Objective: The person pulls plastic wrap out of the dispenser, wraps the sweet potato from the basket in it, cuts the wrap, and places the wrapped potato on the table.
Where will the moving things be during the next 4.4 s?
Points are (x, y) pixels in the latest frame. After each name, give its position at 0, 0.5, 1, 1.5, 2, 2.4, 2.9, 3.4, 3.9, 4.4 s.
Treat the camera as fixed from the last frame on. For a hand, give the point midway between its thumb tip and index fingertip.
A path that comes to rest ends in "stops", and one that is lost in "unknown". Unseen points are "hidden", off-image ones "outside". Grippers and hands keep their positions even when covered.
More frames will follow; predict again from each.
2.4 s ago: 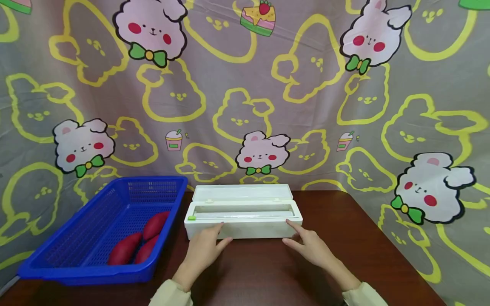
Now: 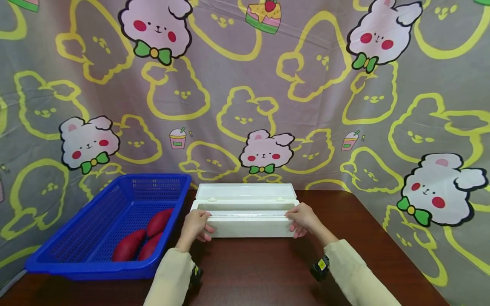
clear plastic wrap: (247, 214) (246, 214) (247, 213) (247, 212) (247, 211) (248, 209) (249, 208) (249, 206) (249, 203) (249, 200)
left hand: (210, 217) (210, 215) (209, 211) (210, 210) (210, 208) (209, 204) (207, 200) (208, 195) (207, 189) (208, 184)
right hand: (285, 218) (285, 215) (285, 212) (284, 209) (284, 208) (284, 205) (286, 202) (288, 197) (288, 192) (286, 186)

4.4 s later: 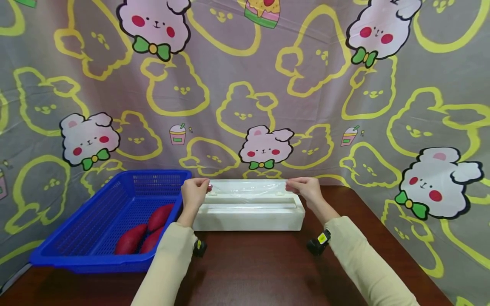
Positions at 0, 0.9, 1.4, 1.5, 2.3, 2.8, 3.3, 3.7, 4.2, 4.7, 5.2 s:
clear plastic wrap: (249, 196) (249, 193) (249, 191) (249, 191) (249, 187) (250, 185) (250, 183) stops
left hand: (208, 180) (209, 173) (208, 169) (208, 168) (207, 160) (207, 155) (206, 149) (206, 145) (205, 140) (204, 136) (203, 142)
right hand: (286, 181) (288, 175) (289, 172) (289, 171) (292, 164) (293, 159) (294, 154) (295, 148) (295, 144) (296, 140) (303, 145)

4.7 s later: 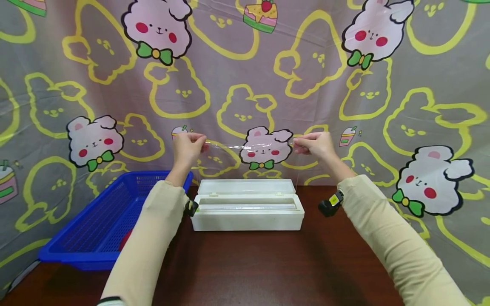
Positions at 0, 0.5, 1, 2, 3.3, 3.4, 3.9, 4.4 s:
clear plastic wrap: (249, 176) (250, 178) (250, 196) (251, 258) (251, 262) stops
left hand: (205, 137) (204, 142) (200, 178) (199, 274) (203, 295) (204, 296) (205, 290) (196, 276)
right hand: (294, 140) (300, 145) (310, 178) (311, 271) (303, 285) stops

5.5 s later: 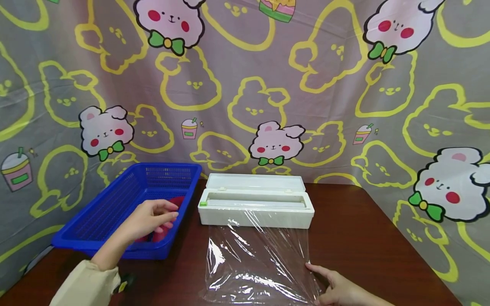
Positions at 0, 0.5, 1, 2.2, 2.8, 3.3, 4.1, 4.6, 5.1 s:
red sweet potato: (175, 203) (175, 203) (175, 203) (175, 203) (175, 203) (175, 203) (172, 204) (171, 197) (173, 179)
left hand: (178, 213) (170, 195) (165, 175) (170, 184) (169, 193) (168, 201) (170, 202) (169, 194) (170, 175)

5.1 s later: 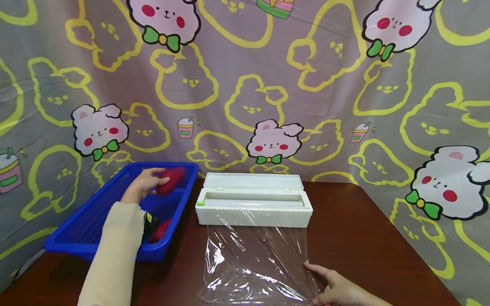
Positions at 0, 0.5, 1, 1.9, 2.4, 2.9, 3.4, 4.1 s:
red sweet potato: (170, 179) (186, 169) (222, 184) (264, 252) (262, 266) stops
left hand: (167, 175) (182, 163) (218, 179) (262, 247) (259, 262) (259, 263) (227, 291) (208, 299)
right hand: (309, 285) (310, 285) (311, 284) (310, 284) (311, 283) (311, 284) (315, 299) (316, 292)

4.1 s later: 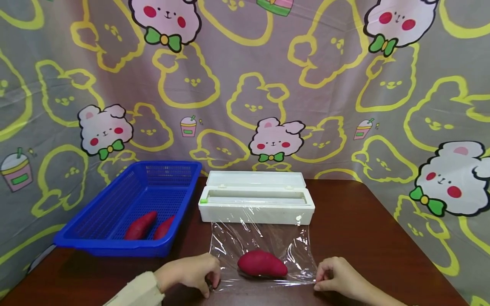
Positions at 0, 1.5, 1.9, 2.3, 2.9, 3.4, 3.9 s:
clear plastic wrap: (262, 247) (261, 239) (261, 236) (261, 231) (261, 228) (262, 225) (262, 221)
red sweet potato: (263, 264) (265, 254) (264, 247) (264, 242) (265, 238) (266, 233) (264, 226)
left hand: (210, 294) (220, 256) (228, 251) (227, 250) (231, 243) (232, 233) (234, 215)
right hand: (317, 288) (312, 261) (303, 252) (297, 251) (297, 243) (298, 234) (289, 221)

